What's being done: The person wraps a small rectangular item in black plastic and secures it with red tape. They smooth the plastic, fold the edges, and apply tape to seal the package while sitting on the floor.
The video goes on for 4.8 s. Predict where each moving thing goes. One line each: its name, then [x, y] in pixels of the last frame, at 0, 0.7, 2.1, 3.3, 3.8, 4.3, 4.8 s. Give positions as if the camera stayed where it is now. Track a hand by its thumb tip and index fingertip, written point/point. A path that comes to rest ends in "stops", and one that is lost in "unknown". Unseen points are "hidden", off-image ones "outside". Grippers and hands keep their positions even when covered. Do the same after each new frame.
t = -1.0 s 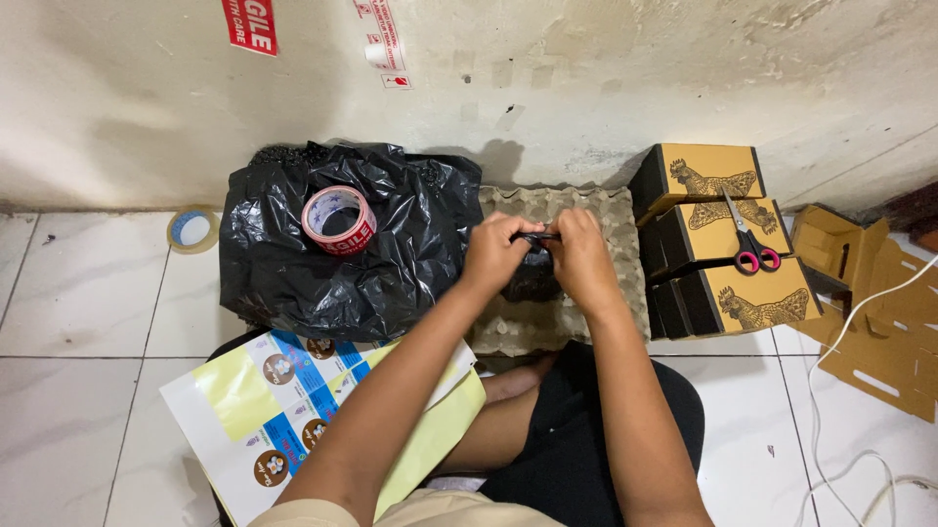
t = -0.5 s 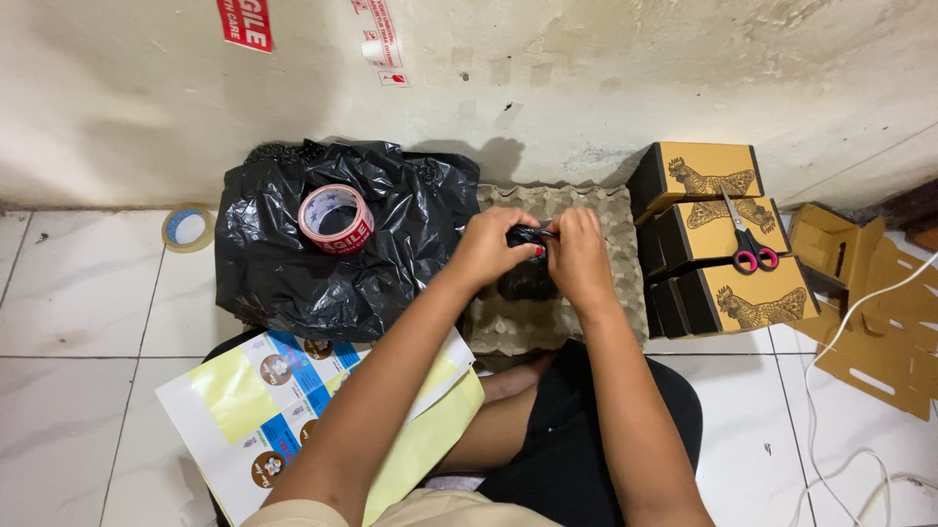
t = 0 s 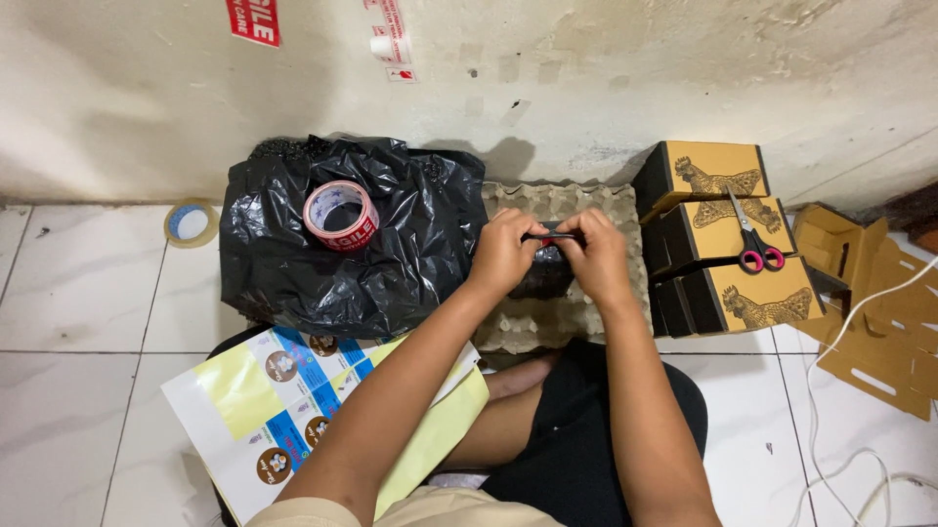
small black plastic-wrapped package: [545, 263] [546, 262] [552, 256] [562, 256] [539, 264] [555, 258] [572, 250]
piece of clear tape: [471, 54] [471, 54] [471, 54] [471, 54] [471, 54] [471, 54] [476, 97]
left hand: [539, 241]/[542, 235] [536, 239]/[542, 235] [544, 262]/[544, 249] [550, 261]/[552, 251] [542, 273]/[544, 268] [550, 268]/[556, 270] [553, 263]/[560, 262]
right hand: [558, 238]/[563, 232] [559, 239]/[554, 232] [568, 241]/[560, 248] [593, 143]/[591, 126] [534, 149]/[538, 130] [496, 95]/[487, 98] [486, 124]/[485, 124]

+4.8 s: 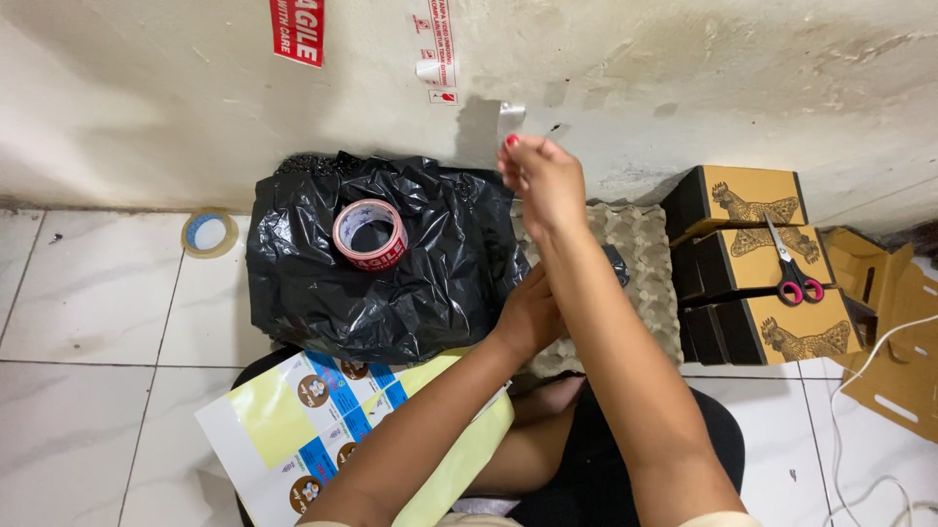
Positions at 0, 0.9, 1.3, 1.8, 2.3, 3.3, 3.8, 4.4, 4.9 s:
small black plastic-wrapped package: [598, 275] [596, 278] [599, 274] [603, 274] [601, 271] [586, 272] [585, 273] [591, 274] [579, 246]
piece of clear tape: [510, 120] [611, 277] [601, 274] [600, 272] [598, 273] hidden hidden hidden hidden
left hand: [578, 288]/[585, 286] [586, 297]/[587, 288] [585, 295]/[587, 288] [586, 296]/[580, 285] [588, 292]/[591, 269] [571, 284]/[579, 260] [567, 285]/[580, 264] [553, 292]/[590, 247] [536, 264]/[492, 231]
right hand: [514, 143]/[512, 143] [616, 285]/[611, 292] [599, 282]/[595, 295] [598, 281]/[597, 297] [594, 283]/[591, 299] [585, 283]/[628, 235] [602, 265]/[610, 234] [592, 297]/[626, 219] [616, 264]/[633, 244]

